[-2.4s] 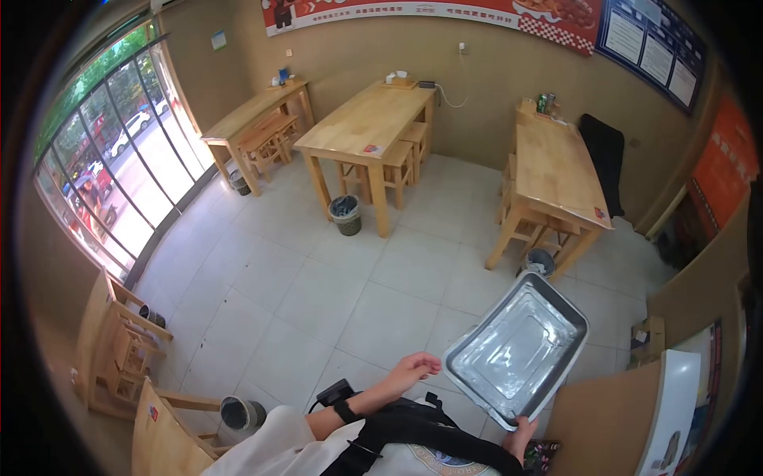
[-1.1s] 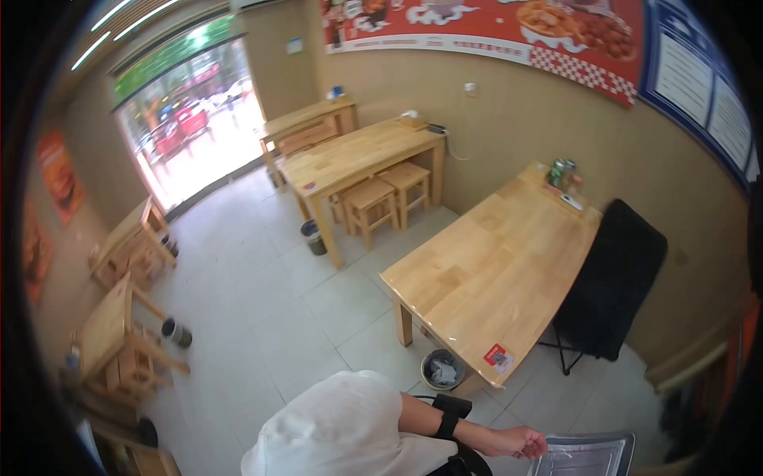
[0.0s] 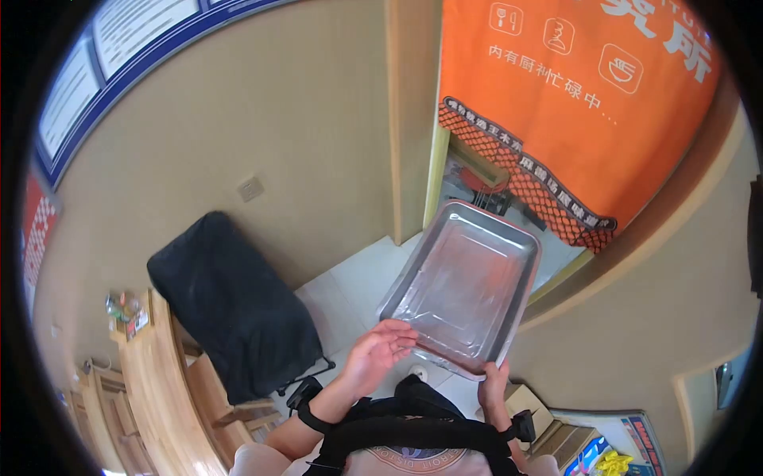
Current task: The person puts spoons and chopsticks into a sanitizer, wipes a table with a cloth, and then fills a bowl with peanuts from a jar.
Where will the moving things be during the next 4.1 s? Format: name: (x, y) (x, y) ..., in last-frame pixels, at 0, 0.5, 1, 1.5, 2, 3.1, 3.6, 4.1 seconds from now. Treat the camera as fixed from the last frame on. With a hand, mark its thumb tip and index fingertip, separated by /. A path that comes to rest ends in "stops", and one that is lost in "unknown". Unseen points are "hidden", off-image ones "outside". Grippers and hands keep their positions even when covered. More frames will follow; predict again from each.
metal tray: (463, 286) (522, 155) (540, 136) (576, 122) (610, 152) (651, 189) (667, 185) (681, 194)
orange split door curtain: (570, 113) (528, 57) (514, 51) (590, 109) hidden hidden hidden hidden
left hand: (387, 337)/(401, 328) (434, 191)/(441, 194) (481, 157)/(487, 161) (509, 138)/(509, 134) (543, 125)/(545, 125) (615, 133)/(616, 136) (625, 136)/(623, 140) (655, 148)/(655, 150)
right hand: (485, 365)/(488, 346) (535, 198)/(539, 193) (549, 161)/(552, 161) (588, 140)/(589, 141) (616, 163)/(616, 164) (650, 190)/(651, 194) (660, 184)/(660, 186) (677, 194)/(678, 196)

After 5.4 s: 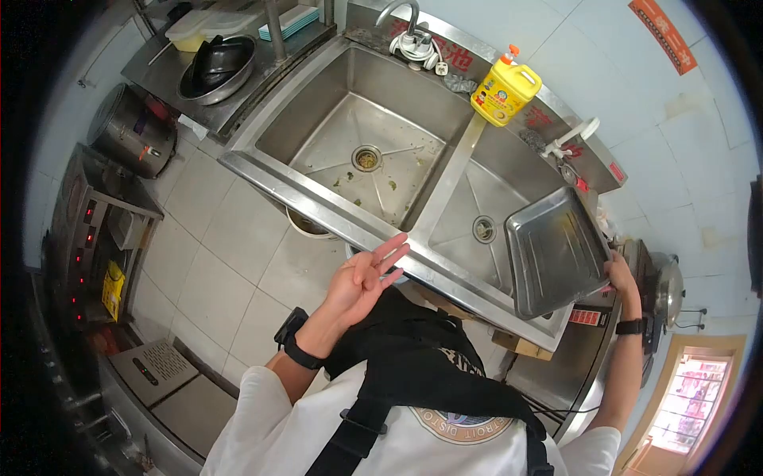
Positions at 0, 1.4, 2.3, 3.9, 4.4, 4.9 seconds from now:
metal tray: (557, 251) (577, 283) (518, 395) outside hidden hidden
left hand: (376, 260)/(359, 280) (439, 304)/(418, 310) (451, 446)/(443, 449) (94, 300)/(93, 312) (112, 365)/(113, 374) (183, 465)/(190, 472)
right hand: (603, 266)/(599, 252) (603, 325)/(602, 315) (492, 448)/(501, 436) outside (117, 203)/(122, 200) unknown

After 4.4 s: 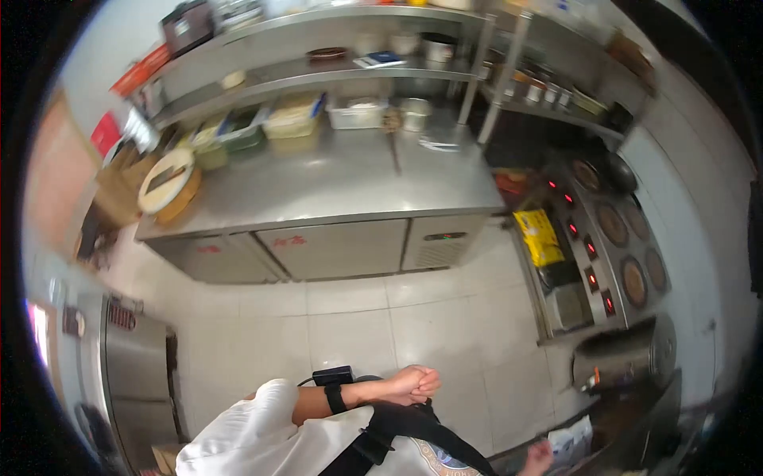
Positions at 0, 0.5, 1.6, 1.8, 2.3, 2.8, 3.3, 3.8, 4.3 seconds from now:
long dark chopstick: (395, 145) (395, 145) (375, 152) (341, 129) (311, 130) (306, 139) (305, 137) (324, 126) (326, 121)
long dark chopstick: (396, 145) (396, 145) (396, 145) (396, 145) (359, 147) (308, 139) (305, 136) (325, 126) (327, 122)
brown cloth: (391, 120) (391, 120) (391, 120) (391, 120) (391, 120) (391, 118) (332, 154) (383, 142) (410, 154)
left hand: (430, 383)/(421, 381) (292, 303)/(279, 306) (293, 164)/(292, 165) (319, 155)/(321, 160) (308, 162)/(312, 167) (296, 167)/(298, 168) (295, 160)/(295, 164) (322, 140)/(319, 131) (330, 139)/(329, 127)
right hand: (545, 442)/(544, 441) (299, 195)/(297, 184) (366, 175)/(370, 175) (331, 152)/(332, 152) (350, 160)/(351, 165) (385, 121)/(388, 113) (335, 156)/(330, 152) (387, 135)/(384, 130) (410, 150)/(411, 140)

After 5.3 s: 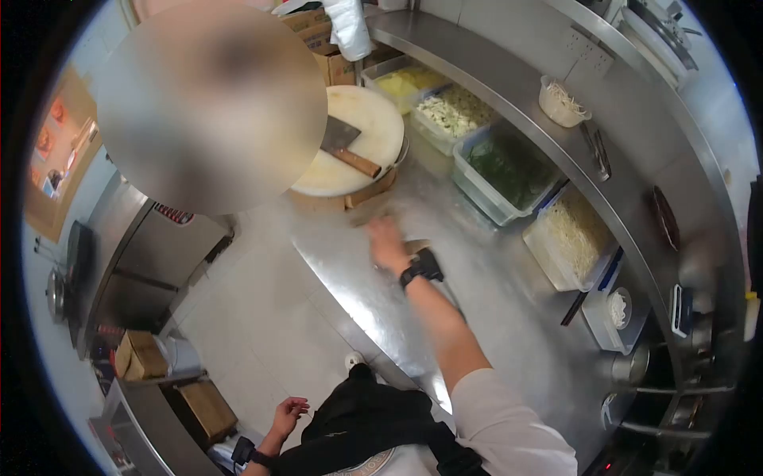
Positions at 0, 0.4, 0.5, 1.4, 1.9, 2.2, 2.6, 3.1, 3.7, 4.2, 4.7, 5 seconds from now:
brown cloth: (373, 213) (502, 251) (540, 277) (555, 272) hidden hidden hidden hidden hidden hidden hidden hidden
small metal tongs: (597, 150) (597, 150) (597, 150) (581, 97) hidden hidden hidden hidden hidden hidden hidden hidden
left hand: (300, 405)/(304, 402) (262, 388)/(264, 389) (266, 384)/(268, 384) (275, 387)/(275, 388) (277, 386)/(280, 385) (242, 363)/(253, 362) (209, 330)/(221, 326) (160, 278)/(166, 280) (139, 287)/(146, 290) (139, 339)/(141, 338) (151, 336)/(157, 347) (146, 336)/(152, 343)
right hand: (378, 245)/(373, 229) (506, 280)/(504, 272) (537, 287)/(543, 284) (588, 111)/(593, 110) (446, 154)/(442, 143) (255, 319)/(247, 311) unknown

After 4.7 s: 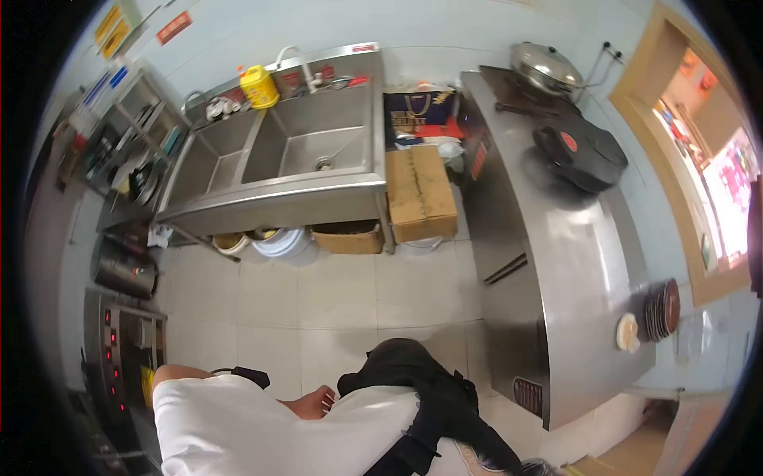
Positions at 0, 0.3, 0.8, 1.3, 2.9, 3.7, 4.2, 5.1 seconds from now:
left hand: (338, 415)/(333, 399) (347, 401)/(345, 388) (414, 387)/(414, 384) (521, 449)/(520, 449) (679, 428)/(676, 430) (714, 360)/(713, 362) (718, 301)/(717, 302) (704, 210)/(704, 210)

